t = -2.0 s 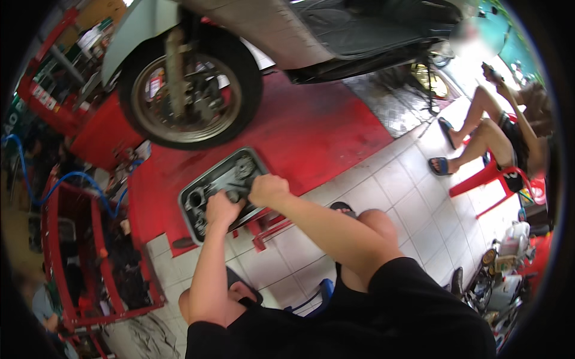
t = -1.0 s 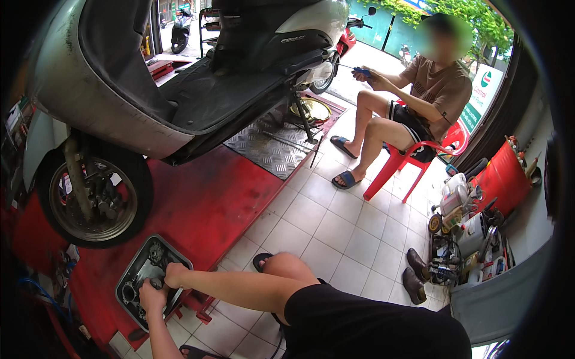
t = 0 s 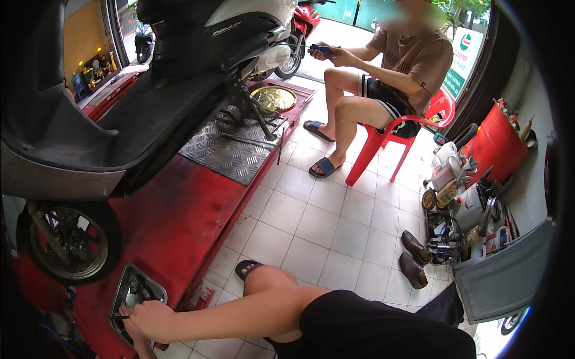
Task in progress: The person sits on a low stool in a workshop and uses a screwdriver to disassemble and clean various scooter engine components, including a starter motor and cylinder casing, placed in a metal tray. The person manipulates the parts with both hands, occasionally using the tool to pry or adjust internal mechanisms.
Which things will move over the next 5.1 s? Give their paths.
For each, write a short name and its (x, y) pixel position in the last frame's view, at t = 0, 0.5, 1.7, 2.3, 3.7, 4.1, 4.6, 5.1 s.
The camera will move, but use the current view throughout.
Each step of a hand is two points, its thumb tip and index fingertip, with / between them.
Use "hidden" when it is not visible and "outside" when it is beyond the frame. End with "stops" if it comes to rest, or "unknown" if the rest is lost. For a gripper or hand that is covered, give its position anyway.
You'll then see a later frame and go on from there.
black long-shaft screwdriver: (126, 317) hidden hidden hidden (156, 287) (152, 291) (152, 290) (150, 287)
grey starter motor end housing: hidden hidden (123, 282) (120, 316) stops
starter motor armature with shaft: hidden hidden hidden hidden (139, 292) (135, 303) (133, 301) (129, 297)
left hand: (140, 306)/(126, 303) (134, 285)/(124, 286) (131, 288)/(115, 286) (103, 315)/(111, 307) (109, 315)/(120, 312) stops
right hand: (147, 326)/(137, 314) (153, 321)/(141, 306) (160, 299)/(154, 291) (172, 311)/(163, 302) (169, 292)/(168, 290) (166, 296)/(163, 293) (163, 293)/(164, 292) (163, 291)/(160, 287)

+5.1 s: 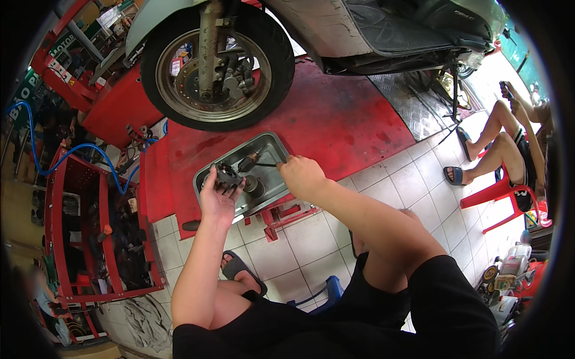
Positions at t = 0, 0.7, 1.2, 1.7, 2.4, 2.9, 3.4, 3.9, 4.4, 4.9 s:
black long-shaft screwdriver: (278, 165) (274, 169) (286, 159) (288, 163) (290, 170) (278, 193) (291, 182) (294, 178) (285, 176) (292, 154)
cylindrical metal motor casing: (253, 187) (253, 187) (253, 187) (253, 187) (253, 187) (255, 186) (255, 173) (256, 172) (261, 162) (265, 153)

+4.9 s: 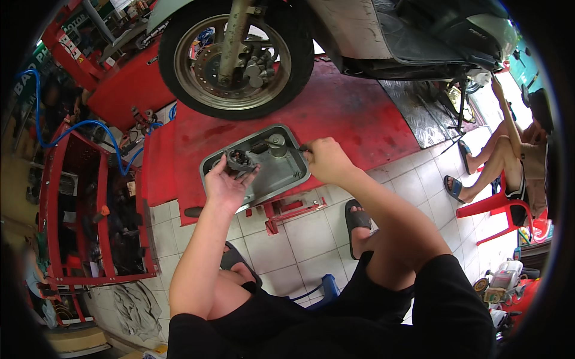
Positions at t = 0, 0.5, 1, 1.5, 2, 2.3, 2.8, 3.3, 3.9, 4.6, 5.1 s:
black long-shaft screwdriver: (304, 148) (297, 162) (294, 170) (296, 163) (298, 159) (301, 161) (312, 162) (324, 157) stops
grey starter motor end housing: (241, 162) (241, 152) (223, 161) (230, 167) (242, 170) (246, 170) (259, 173) (272, 166) stops
left hand: (224, 153)/(238, 152) (216, 150)/(242, 139) (234, 159)/(222, 149) (236, 179)/(224, 154) (244, 183)/(239, 156) (249, 184)/(243, 157) (261, 187)/(259, 161) (272, 178)/(271, 153) stops
right hand: (309, 156)/(308, 153) (304, 163)/(302, 158) (302, 171)/(302, 168) (306, 167)/(307, 160) (307, 162)/(311, 159) (311, 162)/(311, 161) (322, 164)/(322, 161) (320, 156)/(333, 155) (324, 164)/(332, 159) (332, 159)/(324, 154) (325, 160)/(326, 155)

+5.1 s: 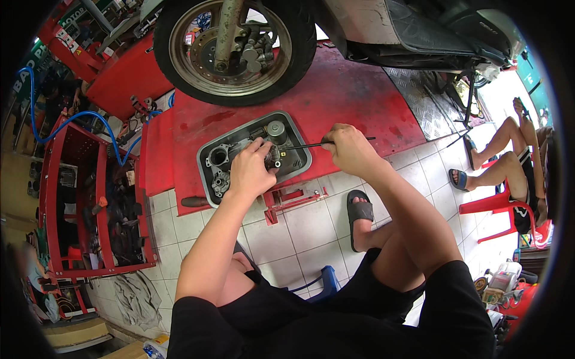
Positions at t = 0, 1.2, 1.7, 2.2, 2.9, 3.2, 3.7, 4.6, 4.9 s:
black long-shaft screwdriver: (323, 144) (316, 150) (315, 151) (313, 159) (314, 153) (320, 152) (320, 153) (320, 150) (326, 152)
right hand: (326, 149)/(327, 143) (318, 154)/(320, 149) (317, 153)/(320, 150) (317, 160)/(320, 159) (316, 158)/(329, 153) (324, 156)/(328, 150) (324, 159)/(329, 148) (327, 155)/(329, 147) (331, 157)/(331, 148)

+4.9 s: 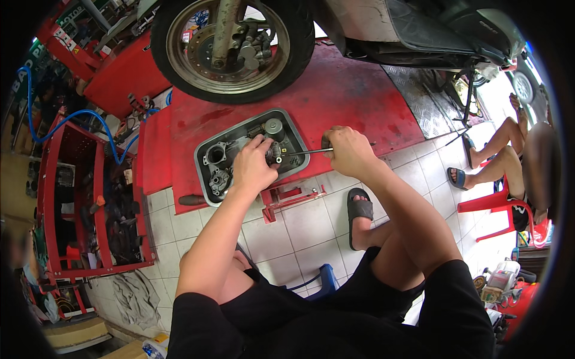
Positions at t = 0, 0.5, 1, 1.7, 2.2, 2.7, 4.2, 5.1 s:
black long-shaft screwdriver: (325, 150) (332, 151) (310, 159) (312, 154) (312, 152) (306, 157) (311, 151) (307, 151)
grey starter motor end housing: (273, 153) (283, 156) (249, 154) (244, 157) (246, 159) (246, 159) (251, 161) (251, 160)
left hand: (275, 166)/(271, 141) (278, 166)/(278, 140) (251, 166)/(245, 140) (246, 169)/(239, 145) (250, 171)/(243, 146) (250, 171)/(243, 146) (253, 172)/(248, 148) unknown
right hand: (330, 154)/(330, 145) (340, 156)/(339, 150) (324, 163)/(320, 159) (324, 154)/(322, 151) (325, 153)/(322, 151) (320, 159)/(317, 155) (324, 153)/(322, 151) (318, 154)/(317, 152)

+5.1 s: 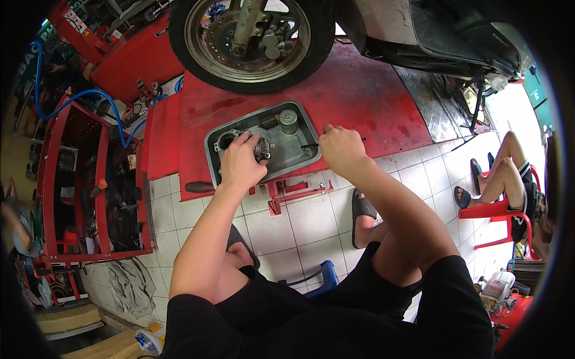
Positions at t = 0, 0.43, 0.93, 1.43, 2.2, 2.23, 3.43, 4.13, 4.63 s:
black long-shaft screwdriver: (319, 144) (321, 148) (318, 144) (322, 148) (323, 147) (324, 147) (335, 149) (331, 136) (336, 142)
grey starter motor end housing: (263, 150) (263, 150) (263, 150) (263, 149) (256, 131) (256, 130) (289, 143) (296, 144) (296, 144)
right hand: (330, 148)/(329, 146) (335, 151)/(333, 148) (330, 149)/(330, 146) (336, 152)/(334, 148) (339, 155)/(336, 149) (340, 155)/(337, 149) (348, 157)/(346, 151) (336, 143)/(339, 133) (338, 152)/(338, 135)

